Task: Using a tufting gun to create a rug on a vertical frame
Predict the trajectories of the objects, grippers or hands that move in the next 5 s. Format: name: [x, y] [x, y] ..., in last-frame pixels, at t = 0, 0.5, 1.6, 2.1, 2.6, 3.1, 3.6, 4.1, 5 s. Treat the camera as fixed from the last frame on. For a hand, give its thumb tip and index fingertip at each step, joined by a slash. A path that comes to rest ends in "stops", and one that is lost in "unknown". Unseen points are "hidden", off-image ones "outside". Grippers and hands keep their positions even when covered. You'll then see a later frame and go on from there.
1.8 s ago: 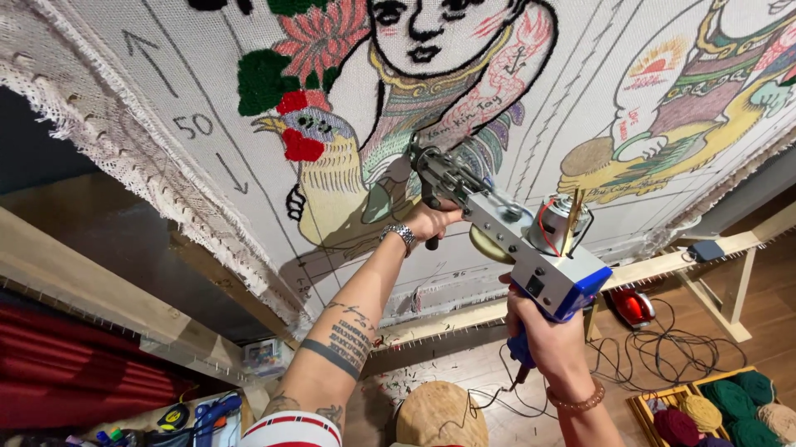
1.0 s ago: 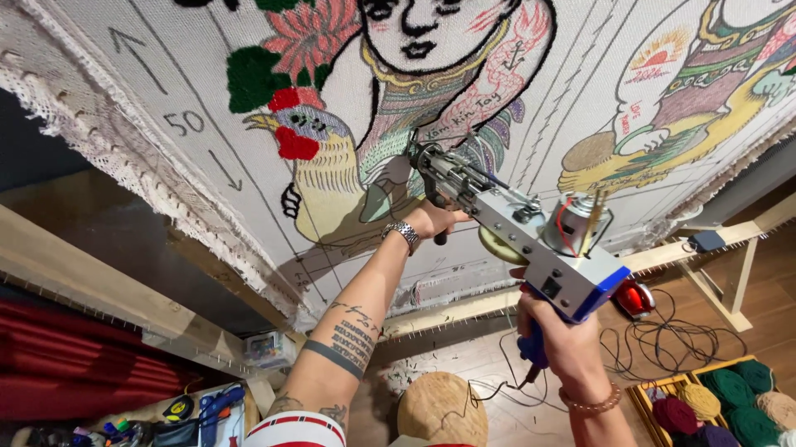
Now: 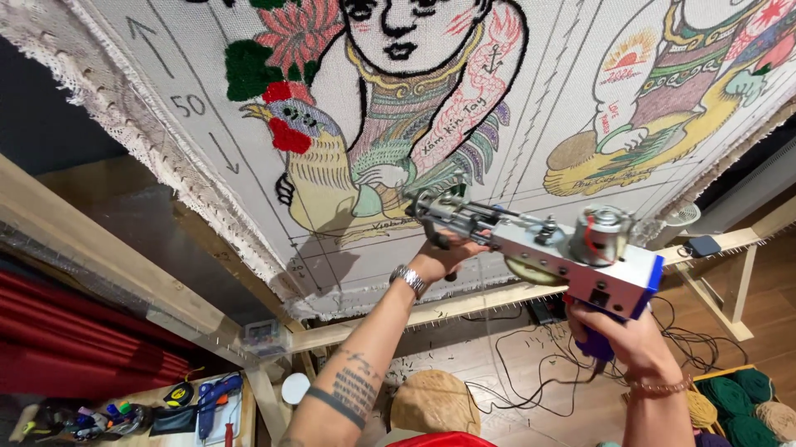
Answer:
silver and blue tufting gun: [547, 251] [425, 261] [393, 294] [407, 290] [414, 282] [411, 244] [392, 242] [404, 252] [409, 258]
thin brass tweezers: [626, 236] [473, 247] [426, 319] [449, 302] [461, 282] [464, 228] [462, 156] [432, 158] [418, 156]
left hand: [480, 247]/[489, 240] [379, 271]/[386, 273] [359, 262]/[372, 241] [359, 273]/[364, 273] [357, 265]/[362, 273] [350, 257]/[354, 267] [333, 269]/[341, 278] [335, 256]/[338, 264] [344, 244]/[340, 252]
right hand: [573, 309]/[578, 319] [506, 175]/[484, 175] [408, 150]/[407, 145] [405, 149]/[406, 146] [425, 175]/[424, 169] [469, 236]/[461, 221] [482, 160]/[473, 153] [420, 160]/[415, 152] [408, 154]/[404, 150]

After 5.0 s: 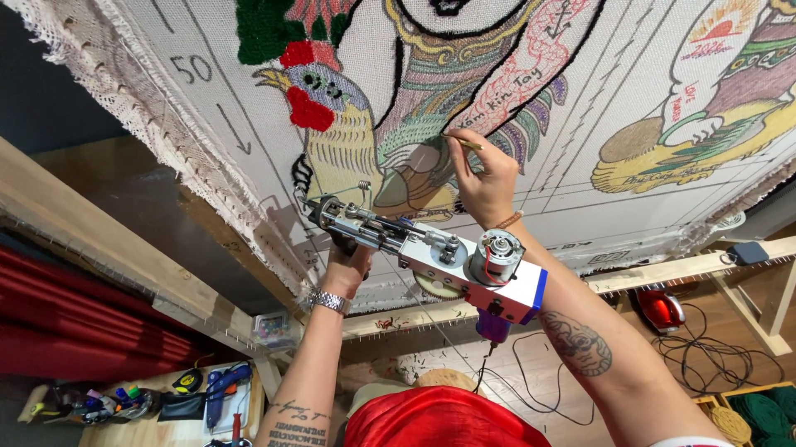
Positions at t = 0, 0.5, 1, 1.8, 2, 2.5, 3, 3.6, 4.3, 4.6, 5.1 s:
silver and blue tufting gun: [438, 258] [439, 260] [438, 263] [441, 265] [441, 270] [439, 272] [438, 275] [439, 279] [437, 275] [435, 265] [440, 243]
thin brass tweezers: [465, 142] [484, 140] [471, 147] [488, 150] [478, 150] [478, 150] [477, 148] [479, 149] [481, 200] [518, 206] [576, 237]
left hand: [365, 240]/[361, 249] [371, 238]/[365, 246] [370, 240]/[364, 249] [371, 241]/[365, 251] [370, 244]/[364, 254] [369, 245]/[363, 256] [367, 248]/[361, 259] [367, 247]/[361, 260] [365, 247]/[359, 262] [365, 252]/[358, 268] [368, 249]/[361, 254]
right hand: [453, 139]/[448, 135] [467, 143]/[463, 137] [459, 146]/[455, 139] [471, 151]/[470, 143] [464, 150]/[462, 142] [464, 149]/[461, 142] [467, 147]/[461, 141] [479, 149]/[466, 149] [478, 208]/[479, 202] [529, 218]/[518, 204] [576, 240]/[570, 247]

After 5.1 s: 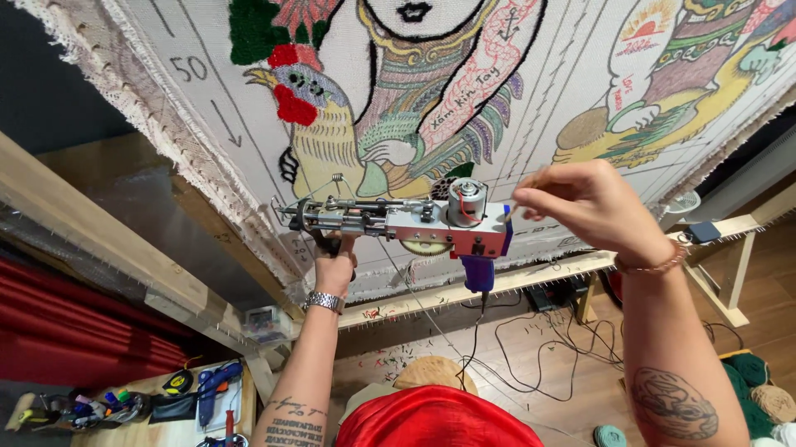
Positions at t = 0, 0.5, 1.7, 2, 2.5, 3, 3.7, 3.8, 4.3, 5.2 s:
silver and blue tufting gun: [417, 225] [420, 214] [476, 214] [481, 220] [485, 216] [522, 253] [520, 251] [519, 251] [512, 243] [483, 220]
thin brass tweezers: [517, 199] [504, 172] [549, 167] [555, 175] [568, 180] [618, 233] [617, 239] [615, 239] [600, 230] [551, 215]
left hand: [353, 232]/[346, 238] [356, 221]/[354, 233] [415, 232]/[408, 233] [418, 236]/[411, 239] [417, 226]/[418, 236] [454, 254]/[445, 241] [456, 223]/[453, 217] [457, 222]/[454, 216] [453, 217]/[450, 212] [441, 196]/[441, 195]
right hand: [517, 200]/[514, 208] [495, 182]/[485, 166] [633, 204]/[642, 182] [629, 204]/[636, 190] [583, 252]/[550, 247] [530, 317]/[541, 332] [504, 306]/[505, 308] [504, 305]/[504, 305] [495, 297]/[497, 301] [465, 261]/[466, 271]

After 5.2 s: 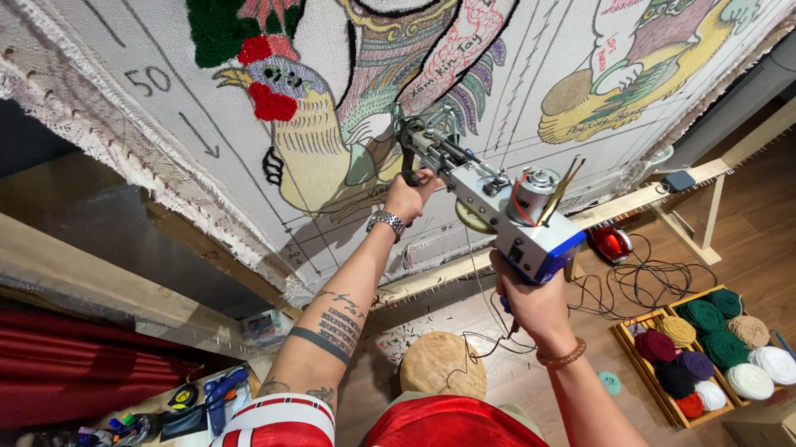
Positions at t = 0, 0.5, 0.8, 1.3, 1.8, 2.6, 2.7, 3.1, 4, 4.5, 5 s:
silver and blue tufting gun: [491, 202] [484, 194] [481, 189] [482, 186] [481, 182] [484, 176] [484, 174] [492, 178] [598, 226] [611, 222] [615, 221]
thin brass tweezers: [561, 191] [548, 187] [547, 183] [552, 176] [552, 170] [556, 165] [556, 164] [572, 167] [716, 225] [728, 219] [729, 221]
left hand: [438, 179]/[437, 178] [427, 173]/[431, 177] [426, 171]/[430, 179] [432, 161]/[433, 171] [432, 161]/[426, 166] [434, 154]/[428, 163] [435, 153]/[426, 165] [438, 158]/[431, 153] [519, 204]/[509, 203] [416, 144]/[423, 149] [418, 156]/[417, 162]
right hand: [491, 255]/[492, 265] [481, 243]/[482, 263] [477, 240]/[483, 268] [487, 247]/[488, 226] [489, 240]/[485, 222] [491, 236]/[490, 223] [491, 236]/[490, 227] [499, 235]/[495, 226] [610, 290]/[614, 293] [612, 282]/[621, 293] [617, 282]/[625, 293]

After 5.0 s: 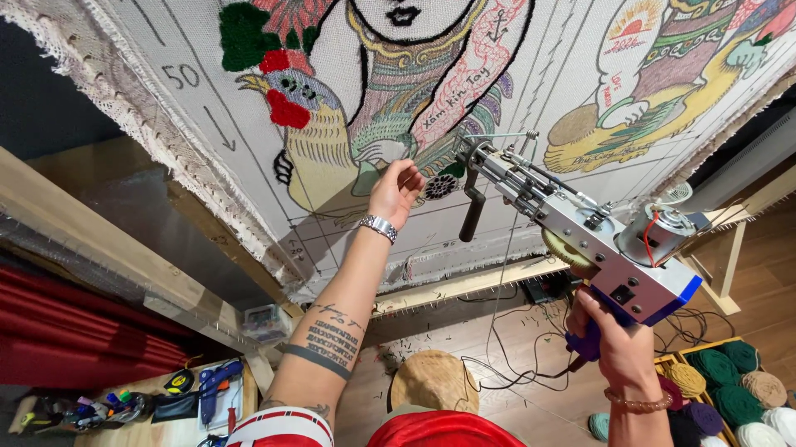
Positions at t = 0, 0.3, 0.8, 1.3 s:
silver and blue tufting gun: [585, 236] [582, 239] [576, 236] [536, 246]
thin brass tweezers: [688, 242] [683, 242] [670, 239] [622, 242]
left hand: [411, 163]/[411, 169] [412, 155]/[416, 159] [414, 183]/[416, 182] [478, 232]/[464, 213]
right hand: [582, 294]/[589, 306] [579, 295]/[589, 304] [574, 290]/[572, 284] [540, 302]/[545, 310]

